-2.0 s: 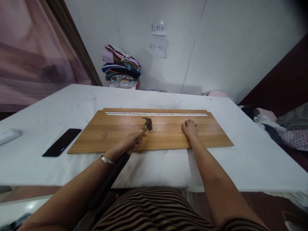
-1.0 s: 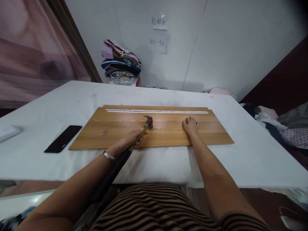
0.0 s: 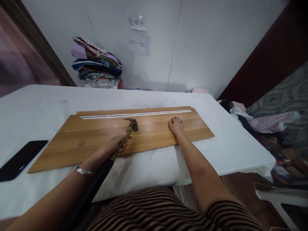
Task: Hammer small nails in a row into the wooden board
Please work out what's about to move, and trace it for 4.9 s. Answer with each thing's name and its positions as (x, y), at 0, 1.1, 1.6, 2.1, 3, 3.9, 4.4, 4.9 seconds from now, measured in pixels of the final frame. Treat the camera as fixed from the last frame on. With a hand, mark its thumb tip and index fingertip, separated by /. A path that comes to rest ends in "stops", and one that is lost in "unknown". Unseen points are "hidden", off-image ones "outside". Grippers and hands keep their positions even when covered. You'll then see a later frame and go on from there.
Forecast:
claw hammer with black grip: (112, 160) (104, 149) (143, 137) (152, 147) (150, 162) (150, 160) stops
left hand: (130, 132)/(130, 138) (121, 116)/(123, 121) (143, 106)/(143, 112) (119, 124)/(119, 126) (120, 133)/(120, 128) stops
right hand: (170, 121)/(170, 122) (170, 121)/(170, 122) (135, 120)/(133, 129) (137, 129)/(141, 128) (132, 143)/(142, 144) (133, 144)/(141, 144) stops

